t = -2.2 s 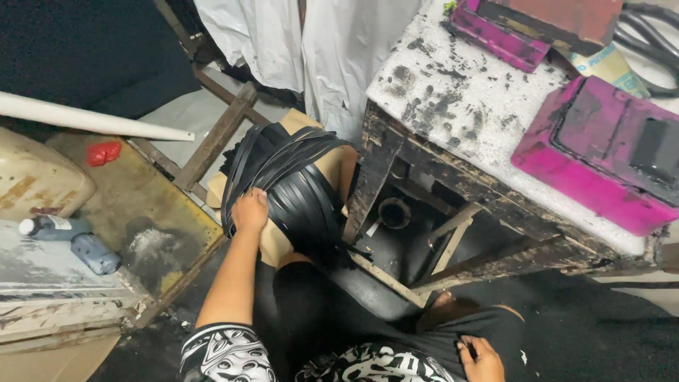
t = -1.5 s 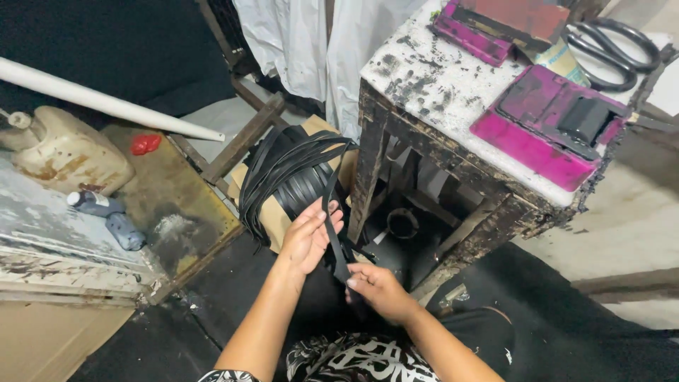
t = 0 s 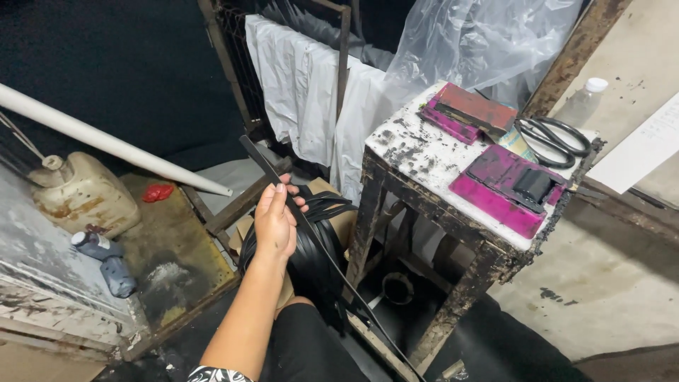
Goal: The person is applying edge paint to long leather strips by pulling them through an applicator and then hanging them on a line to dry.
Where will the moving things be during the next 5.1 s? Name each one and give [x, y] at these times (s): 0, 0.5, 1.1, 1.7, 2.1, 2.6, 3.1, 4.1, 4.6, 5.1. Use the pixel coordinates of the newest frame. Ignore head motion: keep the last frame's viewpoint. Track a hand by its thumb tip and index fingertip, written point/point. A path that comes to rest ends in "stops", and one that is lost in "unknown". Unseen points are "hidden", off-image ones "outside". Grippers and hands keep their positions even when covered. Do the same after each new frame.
long black leather strip: [345, 281] [351, 315] [455, 324] [418, 217] [381, 142] [362, 140] [357, 112] [342, 132] [381, 130] [390, 126]
left hand: [281, 185]/[287, 179] [353, 232]/[367, 237] [426, 315]/[423, 314] [325, 198]/[328, 195] [320, 103]/[315, 99] [313, 87]/[309, 82] [299, 74]/[293, 69] [302, 105]/[311, 83] [483, 169]/[491, 161] [499, 175]/[503, 173]

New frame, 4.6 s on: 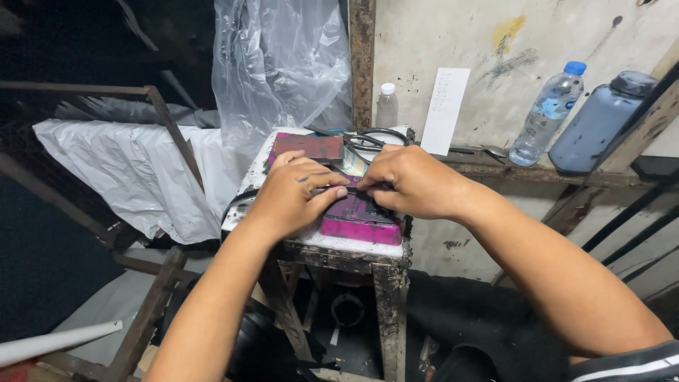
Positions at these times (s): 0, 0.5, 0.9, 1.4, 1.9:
long black leather strip: [233, 202] [240, 195] [239, 194] [242, 194] [380, 194]
left hand: [341, 191]/[344, 181] [356, 191]/[358, 187] [363, 192]/[363, 187] stops
right hand: [370, 193]/[366, 192] [387, 193]/[382, 192] [407, 192]/[402, 193] [454, 202]/[447, 200] [513, 219]/[506, 216]

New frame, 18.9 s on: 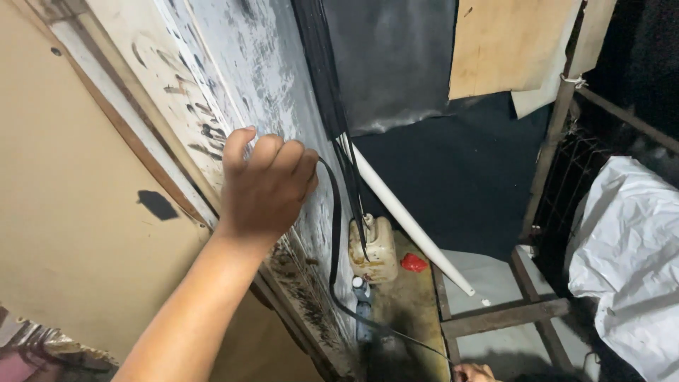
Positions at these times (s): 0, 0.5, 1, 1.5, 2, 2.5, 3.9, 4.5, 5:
long black leather strip: [333, 281] [353, 174] [360, 187] [412, 136] [420, 133] [411, 129] [380, 104] [367, 91] [367, 90]
left hand: [303, 157]/[297, 165] [319, 94]/[318, 107] [336, 44]/[340, 65] [404, 19]/[393, 30] [409, 9]/[394, 28] outside outside outside outside

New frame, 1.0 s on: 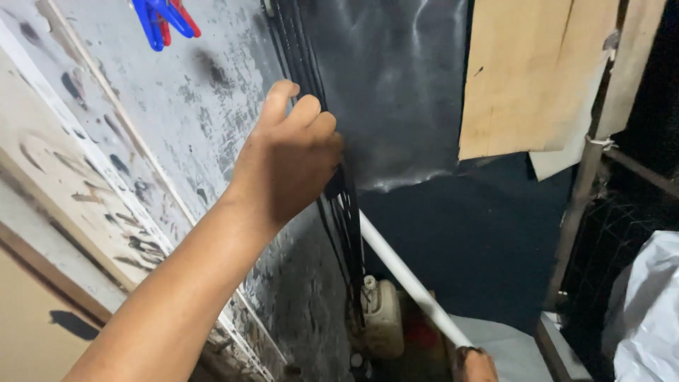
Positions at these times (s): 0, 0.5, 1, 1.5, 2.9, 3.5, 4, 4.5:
long black leather strip: [353, 276] [414, 250] [426, 248] [414, 227] [372, 201] [353, 190] [353, 190] [343, 190]
red plastic clothespin: [179, 18] [179, 18] [179, 18] [179, 18] outside outside outside hidden
left hand: [309, 136]/[316, 161] [402, 101]/[388, 115] [407, 98]/[388, 119] [215, 14]/outside outside outside outside unknown
right hand: [463, 373]/[460, 372] [453, 164]/[452, 156] [408, 138]/[408, 131] [407, 105]/[408, 94] [317, 88]/[311, 71] [291, 68]/[275, 48] [285, 66]/[268, 46] [275, 60]/[257, 40]

